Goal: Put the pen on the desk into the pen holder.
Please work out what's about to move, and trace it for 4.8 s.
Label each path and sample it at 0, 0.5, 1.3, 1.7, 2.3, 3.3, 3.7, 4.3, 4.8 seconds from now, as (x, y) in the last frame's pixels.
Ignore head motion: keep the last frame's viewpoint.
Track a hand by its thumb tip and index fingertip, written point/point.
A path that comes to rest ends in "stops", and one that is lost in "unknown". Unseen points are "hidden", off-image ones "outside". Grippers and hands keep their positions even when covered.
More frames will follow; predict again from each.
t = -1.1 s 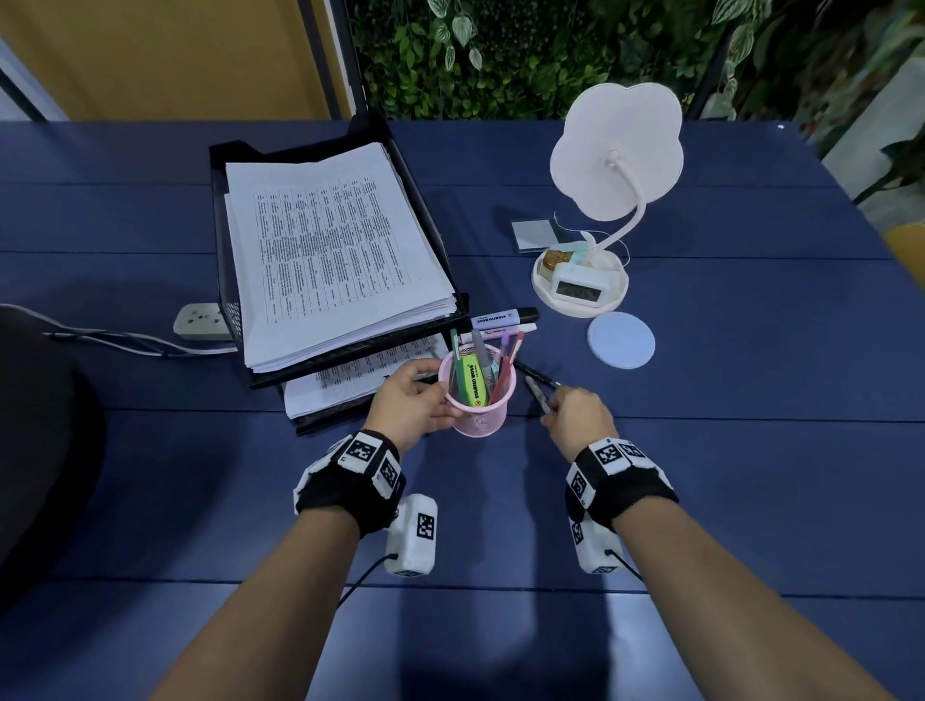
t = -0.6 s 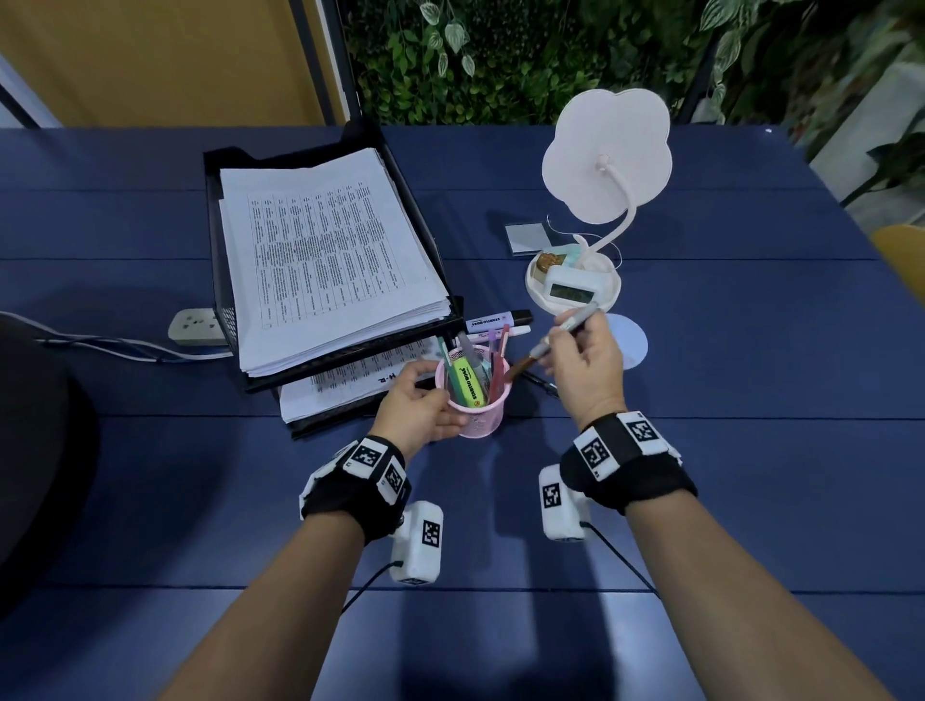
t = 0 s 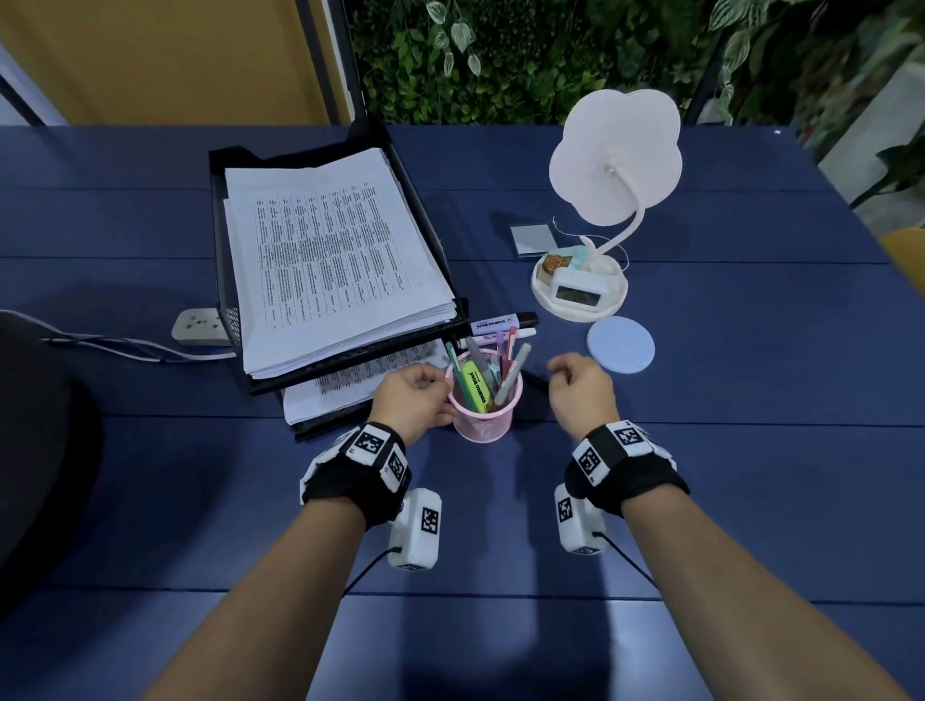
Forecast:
pink pen holder: (484, 405) (476, 405) (486, 408) (488, 405) (473, 404) (476, 451) (464, 479) (458, 487) (463, 480)
black pen: (535, 379) (528, 376) (523, 357) (516, 365) (499, 400) stops
purple highlighter with black cap: (502, 324) (502, 324) (502, 324) (502, 324) (491, 325) (535, 416) (534, 452) (539, 457) (543, 461)
slim pale pink marker: (503, 337) (503, 337) (503, 337) (503, 337) (482, 337) (534, 444) (521, 506) (488, 541) (455, 581)
left hand: (449, 379)/(450, 382) (440, 380)/(441, 381) (456, 385)/(457, 385) (455, 382)/(458, 380) (439, 382)/(442, 376) (439, 432)/(443, 426) (433, 460)/(430, 450) (420, 444)/(416, 435) (448, 415)/(451, 418)
right hand: (562, 374)/(546, 367) (548, 388)/(543, 385) (517, 363)/(527, 356) (521, 371)/(524, 370) (510, 351)/(500, 334) (555, 445)/(548, 433) (533, 486)/(546, 470) (495, 438)/(496, 439) (565, 461)/(559, 457)

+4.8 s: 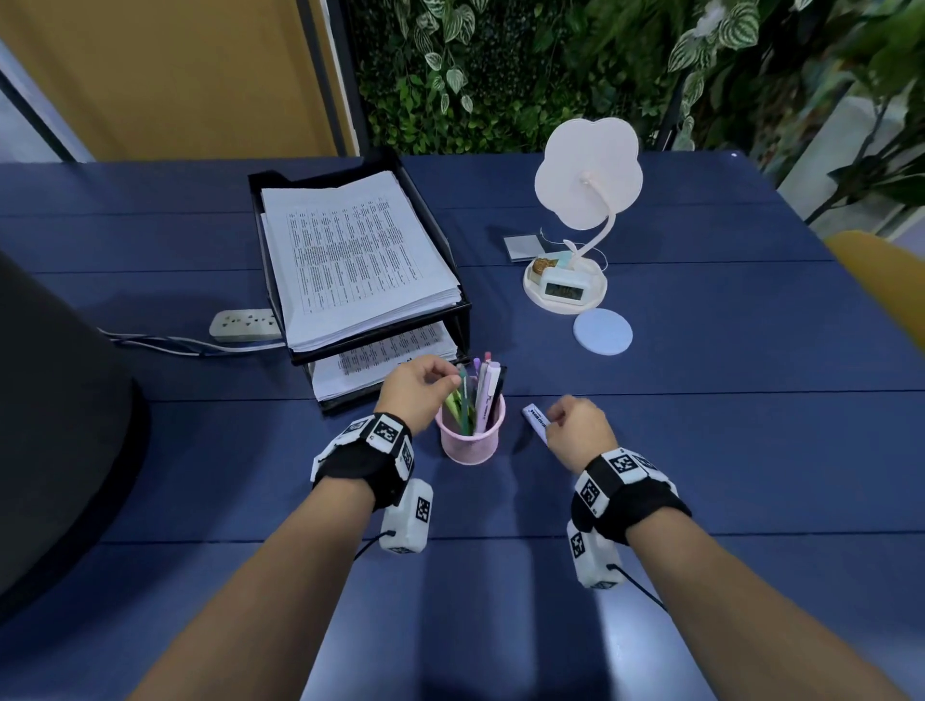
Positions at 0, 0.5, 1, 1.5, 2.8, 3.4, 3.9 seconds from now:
pink pen holder: (471, 432) (471, 432) (471, 432) (480, 439) (488, 428) (503, 390) (501, 341)
purple highlighter with black cap: (538, 422) (555, 406) (496, 392) (495, 413) stops
left hand: (457, 379)/(460, 378) (444, 399)/(451, 387) (442, 398)/(446, 401) (451, 403)/(462, 394) (463, 390)/(466, 386) (442, 372)/(442, 357) (454, 480)/(439, 401)
right hand: (556, 420)/(552, 419) (550, 428)/(558, 425) (487, 407)/(488, 394) (509, 407)/(507, 395) (514, 400)/(508, 397) (527, 374)/(527, 367) (520, 329)/(522, 323)

